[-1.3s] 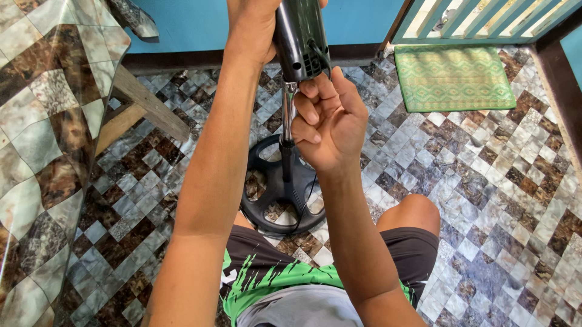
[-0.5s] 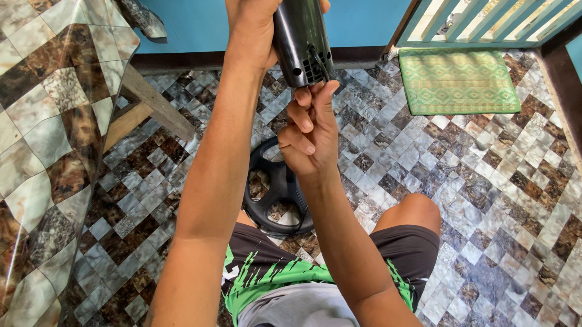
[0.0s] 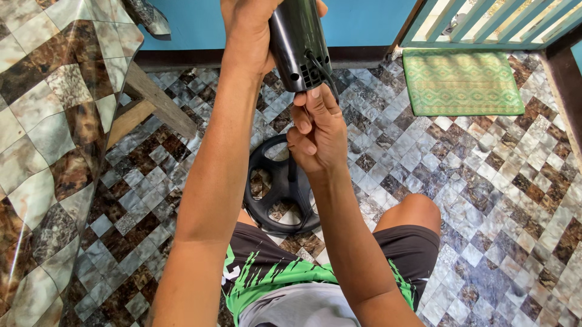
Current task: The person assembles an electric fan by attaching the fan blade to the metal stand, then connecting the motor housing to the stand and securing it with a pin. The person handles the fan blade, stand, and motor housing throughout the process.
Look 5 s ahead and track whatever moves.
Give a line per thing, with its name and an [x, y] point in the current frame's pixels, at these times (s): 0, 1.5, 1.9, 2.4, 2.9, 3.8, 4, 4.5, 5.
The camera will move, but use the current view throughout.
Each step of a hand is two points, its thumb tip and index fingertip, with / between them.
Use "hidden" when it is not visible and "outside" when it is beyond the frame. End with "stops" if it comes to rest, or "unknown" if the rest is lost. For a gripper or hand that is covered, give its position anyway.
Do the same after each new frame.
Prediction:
black fan motor housing with cord: [295, 32] [270, 33] [236, 36] [217, 54] [224, 72] [229, 124] [225, 123] [227, 126] [221, 123]
left hand: outside [261, 11]/outside [245, 44]/outside [238, 74]/[226, 38] [253, 96]/[247, 69] [245, 127]/[258, 122] [242, 128]/[255, 122] [249, 135]/[258, 125] [242, 129]/[252, 121]
right hand: [321, 90]/[310, 89] [315, 113]/[307, 114] [301, 129]/[291, 127] [301, 139]/[305, 149] [311, 148]/[311, 153] [279, 159]/[276, 143] [280, 162]/[276, 148] [294, 169]/[291, 159] [310, 163]/[312, 156]

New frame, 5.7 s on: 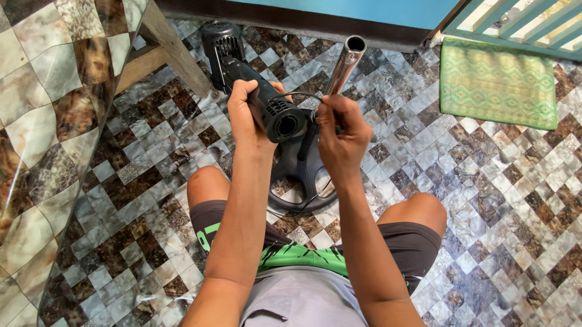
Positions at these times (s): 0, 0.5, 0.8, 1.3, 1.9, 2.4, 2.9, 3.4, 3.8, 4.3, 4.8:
black fan motor housing with cord: [247, 78] [250, 80] [249, 80] [236, 54] [242, 47] [261, 52] [272, 54] [262, 51] [255, 51] [244, 38] [244, 39]
fan stand with chrome pole and round black base: [313, 132] [313, 132] [313, 132] [313, 132] [333, 126] [378, 127] [387, 131] [365, 130] [365, 137] [384, 147] [396, 160]
left hand: [252, 80]/[271, 83] [250, 78]/[257, 85] [246, 78]/[254, 83] [238, 52]/[244, 59] [252, 47]/[258, 54] [273, 57]/[279, 59] [284, 61]/[291, 67] [273, 58]/[284, 61] [264, 56]/[271, 61] [259, 38]/[265, 42] [261, 47]/[263, 41]
right hand: [322, 105]/[325, 101] [290, 120]/[289, 104] [284, 129]/[283, 120] [320, 105]/[346, 80] [325, 112]/[333, 110] [369, 108]/[377, 111] [364, 126]/[382, 125] [348, 135]/[359, 133] [357, 154]/[369, 143] [384, 166]/[392, 152] [393, 177]/[399, 164]

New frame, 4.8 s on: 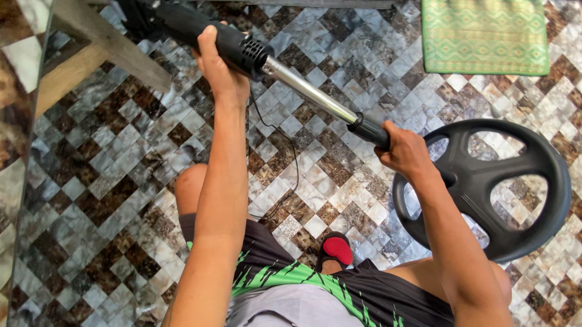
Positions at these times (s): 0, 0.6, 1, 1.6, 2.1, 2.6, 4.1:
black fan motor housing with cord: [186, 25] [187, 26] [192, 35] [193, 39] [192, 44] [190, 49] [197, 50]
fan stand with chrome pole and round black base: [375, 133] [386, 140] [385, 149] [383, 156] [385, 157] [382, 157] [380, 166]
left hand: [208, 31]/[210, 22] [217, 44]/[205, 26] [228, 54]/[211, 34] [232, 62]/[218, 44] [229, 67]/[212, 49] [233, 70]/[208, 50] [245, 75]/[229, 53]
right hand: [379, 147]/[384, 132] [389, 156]/[390, 147] [392, 168]/[392, 160] [390, 176]/[393, 169] [392, 178]/[395, 175] [388, 177]/[390, 172] [387, 185]/[390, 179]

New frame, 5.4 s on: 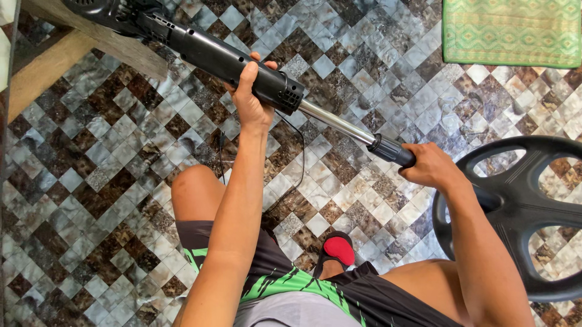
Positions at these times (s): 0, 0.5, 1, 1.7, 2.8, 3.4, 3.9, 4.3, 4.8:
black fan motor housing with cord: [193, 47] [188, 52] [179, 56] [181, 61] [187, 78] [183, 81] [182, 80] [179, 76] [175, 74]
fan stand with chrome pole and round black base: [397, 153] [395, 155] [387, 156] [373, 154] [367, 155] [364, 154] [366, 154] [364, 156] [358, 158]
left hand: [253, 67]/[233, 52] [253, 75]/[237, 59] [246, 81]/[237, 64] [242, 71]/[229, 70] [237, 80]/[234, 81] [234, 84]/[221, 87] [236, 85]/[221, 86] [236, 84]/[232, 85] [233, 83]/[226, 84]
right hand: [404, 169]/[404, 160] [401, 170]/[402, 160] [392, 169]/[388, 150] [378, 164]/[380, 150] [374, 164]/[374, 150] [374, 159]/[377, 151] [372, 156]/[374, 149] [349, 170]/[354, 146] [352, 162]/[360, 144]

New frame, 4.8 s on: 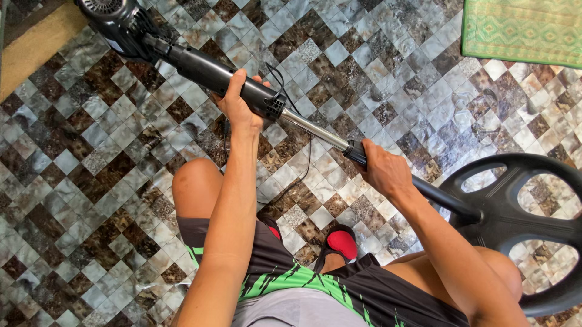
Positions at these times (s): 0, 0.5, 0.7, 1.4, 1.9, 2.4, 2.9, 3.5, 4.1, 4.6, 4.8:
black fan motor housing with cord: [184, 61] [185, 60] [188, 55] [196, 58] [198, 60] [195, 61] [194, 61] [194, 63] [193, 58] [191, 69] [194, 67]
fan stand with chrome pole and round black base: [364, 156] [363, 159] [356, 165] [357, 168] [358, 166] [359, 165] [360, 164] [362, 166] [375, 166] [383, 160] [383, 163]
left hand: [242, 74]/[234, 74] [242, 73]/[239, 73] [244, 73]/[246, 70] [250, 75]/[244, 74] [251, 75]/[243, 72] [253, 79]/[245, 75] [253, 79]/[244, 75] [251, 80]/[244, 75] [253, 77]/[244, 72] [254, 83]/[240, 81] [257, 80]/[247, 79]
right hand: [357, 161]/[366, 143] [326, 154]/[332, 129] [293, 138]/[304, 138] [295, 140]/[304, 137] [296, 122]/[303, 128] [296, 121]/[306, 136] [297, 120]/[301, 130] [299, 128]/[302, 127] [306, 137]/[327, 136] stops

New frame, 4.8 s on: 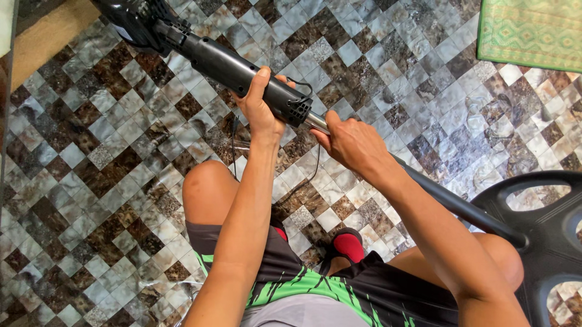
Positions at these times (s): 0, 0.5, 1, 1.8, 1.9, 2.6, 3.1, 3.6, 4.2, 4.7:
black fan motor housing with cord: [198, 52] [197, 51] [191, 55] [200, 75] [203, 81] [213, 90] [219, 96] [221, 94] [222, 91] [218, 86]
fan stand with chrome pole and round black base: [391, 161] [394, 168] [395, 165] [398, 154] [396, 153] [402, 154] [407, 148] stops
left hand: [264, 69]/[253, 66] [266, 77]/[256, 68] [263, 77]/[256, 70] [241, 76]/[250, 77] [245, 82]/[255, 82] [260, 93]/[267, 92] [260, 95]/[269, 94] [260, 91]/[271, 90] [261, 88]/[271, 89] [265, 86]/[273, 86]
right hand: [313, 133]/[336, 127] [315, 136]/[336, 131] [314, 134]/[337, 131] [302, 125]/[321, 121] [301, 122]/[316, 123] [310, 122]/[321, 134] [311, 125]/[321, 127] [315, 126]/[314, 116] [331, 130]/[316, 111] [329, 129]/[325, 112]

